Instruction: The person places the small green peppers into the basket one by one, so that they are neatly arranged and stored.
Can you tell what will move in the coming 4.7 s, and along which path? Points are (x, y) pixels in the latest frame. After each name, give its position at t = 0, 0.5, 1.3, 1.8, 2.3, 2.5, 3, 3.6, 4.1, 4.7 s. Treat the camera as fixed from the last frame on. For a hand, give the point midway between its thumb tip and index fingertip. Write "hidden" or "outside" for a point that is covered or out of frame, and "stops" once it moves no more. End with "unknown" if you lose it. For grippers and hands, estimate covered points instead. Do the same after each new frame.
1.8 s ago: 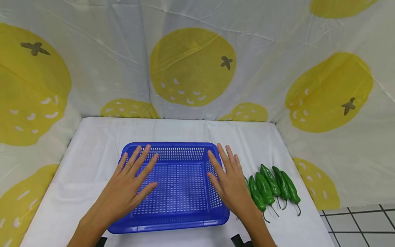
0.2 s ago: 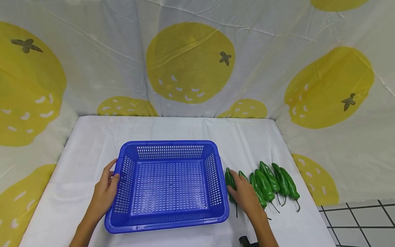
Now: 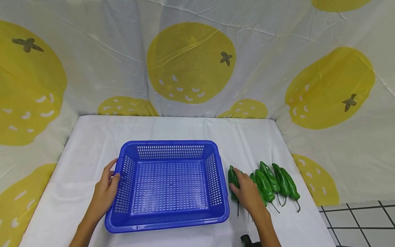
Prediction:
small green pepper: (234, 183) (236, 169) (195, 159) (170, 160) (155, 163) (152, 164) (146, 173) (142, 177) stops
right hand: (236, 177) (238, 162) (193, 151) (166, 156) (150, 161) (147, 162) (142, 171) (140, 175) (147, 168) (170, 161)

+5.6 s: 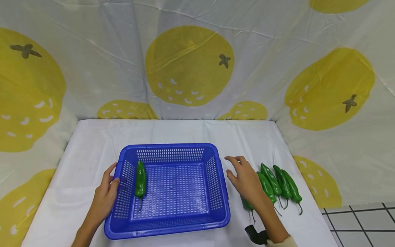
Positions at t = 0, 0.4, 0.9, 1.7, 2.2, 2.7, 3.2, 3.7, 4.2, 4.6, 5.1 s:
small green pepper: (246, 200) (246, 200) (244, 191) (245, 189) (246, 183) (240, 176) (232, 171) (221, 165) (208, 165) (198, 167) (190, 166)
right hand: (231, 165) (244, 176) (247, 182) (247, 180) (249, 173) (242, 165) (233, 159) (222, 154) (208, 154) (198, 156) (189, 156)

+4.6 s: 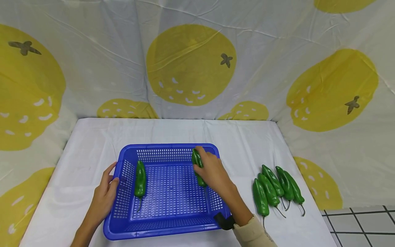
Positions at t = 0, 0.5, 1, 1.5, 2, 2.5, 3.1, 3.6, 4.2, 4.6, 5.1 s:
small green pepper: (199, 167) (191, 167) (176, 169) (167, 171) (160, 174) (156, 176) (152, 179) stops
right hand: (198, 157) (189, 156) (174, 159) (164, 162) (158, 167) (155, 171) (152, 171) (156, 167) (173, 157) (203, 155) (246, 164)

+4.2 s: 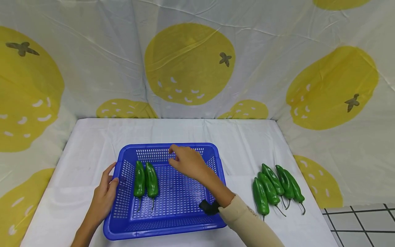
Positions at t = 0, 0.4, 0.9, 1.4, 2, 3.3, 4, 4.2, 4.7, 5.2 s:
small green pepper: (260, 197) (260, 197) (260, 197) (260, 197) (259, 197) (253, 179) (240, 165) (232, 162) (221, 158) (209, 153)
right hand: (173, 157) (203, 154) (246, 163) (267, 180) (265, 193) (258, 176) (244, 162) (237, 159) (225, 155) (212, 151)

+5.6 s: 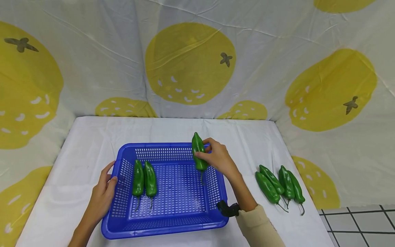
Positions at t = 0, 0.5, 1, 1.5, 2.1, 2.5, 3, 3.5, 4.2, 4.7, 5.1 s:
small green pepper: (199, 152) (190, 153) (180, 158) (172, 162) (164, 169) (164, 174) (161, 177) stops
right hand: (202, 150) (192, 151) (182, 156) (174, 160) (166, 167) (165, 174) (164, 170) (169, 166) (202, 148) (246, 160) (268, 173)

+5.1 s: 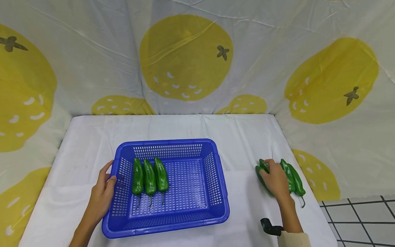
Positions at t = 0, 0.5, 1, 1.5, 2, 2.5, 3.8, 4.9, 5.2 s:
small green pepper: (264, 180) (265, 180) (265, 183) (266, 182) (261, 177) (253, 170) (224, 158) (198, 155) (194, 154)
right hand: (268, 167) (274, 176) (271, 178) (272, 176) (267, 171) (257, 164) (227, 150) (200, 147) (196, 146)

